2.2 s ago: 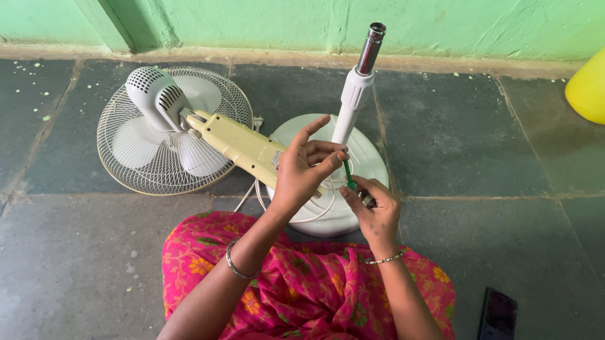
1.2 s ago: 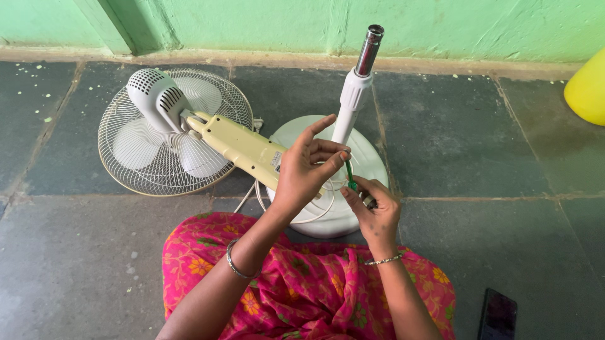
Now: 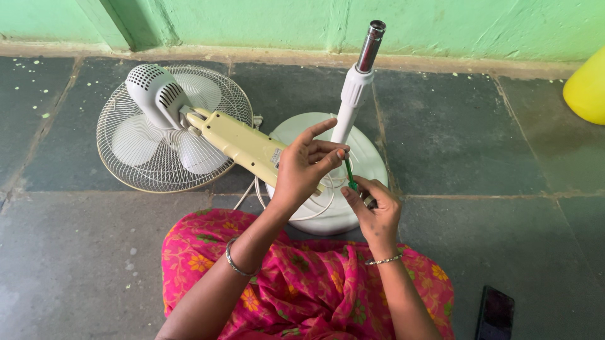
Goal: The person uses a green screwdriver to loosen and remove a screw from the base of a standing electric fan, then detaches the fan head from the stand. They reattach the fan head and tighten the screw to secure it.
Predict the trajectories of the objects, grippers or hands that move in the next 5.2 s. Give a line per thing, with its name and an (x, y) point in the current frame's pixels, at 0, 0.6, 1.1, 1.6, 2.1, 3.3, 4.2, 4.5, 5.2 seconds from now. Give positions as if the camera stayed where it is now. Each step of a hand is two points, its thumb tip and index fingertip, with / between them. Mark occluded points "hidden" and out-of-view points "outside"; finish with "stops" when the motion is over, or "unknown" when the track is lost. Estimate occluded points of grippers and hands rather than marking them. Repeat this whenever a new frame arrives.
green screwdriver: (351, 178) (350, 177) (353, 178) (345, 186) (337, 209) (337, 202) (344, 192) (340, 193) (328, 193)
small metal nut: (344, 150) (345, 150) (346, 150) hidden hidden (321, 193) hidden hidden (305, 207)
cream knob screw: (368, 198) (367, 198) (369, 199) (363, 205) (356, 220) hidden hidden hidden hidden
left hand: (340, 152)/(331, 121) (341, 151)/(331, 119) (346, 159)/(338, 121) (336, 161)/(332, 142) (322, 190)/(324, 185) (320, 195)/(312, 199) (302, 206)/(292, 213) (299, 210)/(288, 217) (306, 210)/(295, 212)
right hand: (342, 190)/(350, 178) (342, 190)/(350, 178) (343, 189)/(352, 179) (340, 197)/(347, 187) (336, 217)/(339, 211) (338, 210)/(339, 204) (342, 198)/(347, 194) (336, 198)/(344, 193) (309, 205)/(309, 203)

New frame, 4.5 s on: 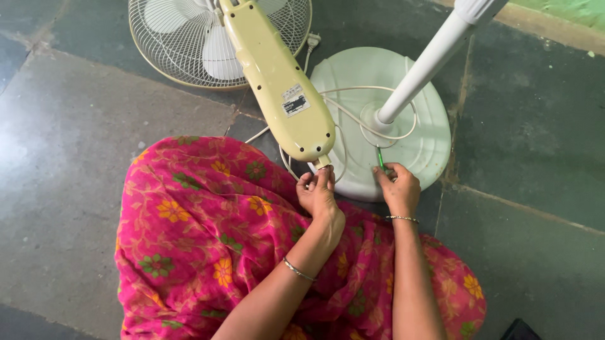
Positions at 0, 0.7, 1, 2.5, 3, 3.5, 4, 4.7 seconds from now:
fan head with cream control housing: (241, 19) (239, 25) (239, 25) (240, 26) (229, 23) (223, 5) stops
left hand: (324, 170)/(308, 173) (332, 173)/(319, 171) (329, 173)/(327, 173) (315, 168)/(325, 166) (316, 174)/(322, 172) (302, 138)/(314, 135) (286, 131)/(300, 124) (284, 131)/(299, 121)
right hand: (375, 169)/(386, 166) (339, 168)/(339, 165) (336, 166)/(335, 168) (338, 147)/(343, 135) (256, 136)/(284, 68) (243, 103)/(256, 43) (321, 113)/(321, 113) (313, 119)/(313, 116)

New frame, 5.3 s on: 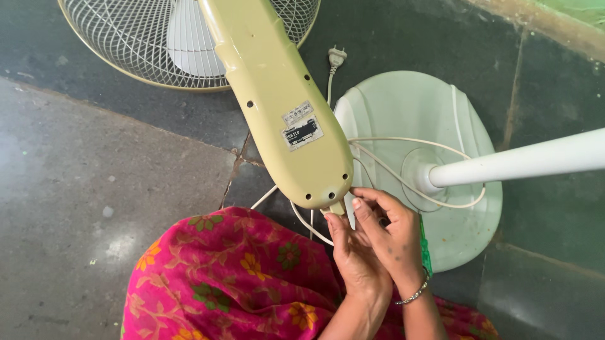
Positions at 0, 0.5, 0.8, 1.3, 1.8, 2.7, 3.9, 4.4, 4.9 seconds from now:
small metal nut: hidden hidden hidden hidden hidden hidden (350, 215) (335, 209) (339, 210)
left hand: (328, 219)/(342, 196) (326, 212)/(340, 191) (325, 214)/(338, 194) (325, 215)/(342, 195) (323, 216)/(337, 198) (310, 197)/(322, 189) (342, 216)/(349, 214) (331, 214)/(340, 211) (334, 217)/(339, 209)
right hand: (357, 203)/(357, 191) (364, 202)/(361, 198) (364, 204)/(361, 199) (360, 199)/(357, 195) (358, 198)/(355, 194) (344, 220)/(342, 212) (361, 228)/(361, 219) (359, 230)/(357, 213) (353, 227)/(352, 213)

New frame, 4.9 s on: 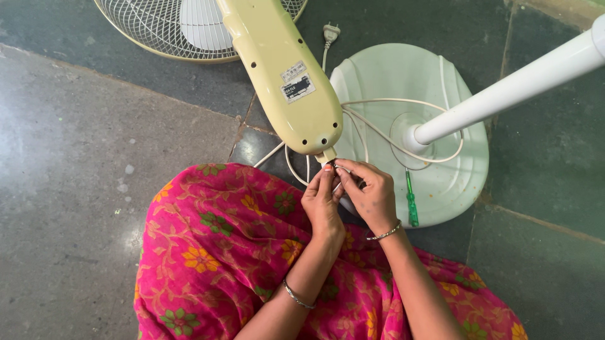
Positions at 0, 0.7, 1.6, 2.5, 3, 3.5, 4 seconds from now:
left hand: (326, 170)/(331, 165) (318, 174)/(327, 166) (321, 173)/(328, 148) (312, 161)/(322, 141) (308, 159)/(322, 147) (305, 158)/(319, 150) (307, 160)/(322, 171)
right hand: (342, 172)/(340, 159) (345, 165)/(342, 155) (363, 159)/(359, 151) (374, 153)/(371, 147) (375, 153)/(370, 150) (375, 155)/(370, 150) (376, 148)/(381, 131)

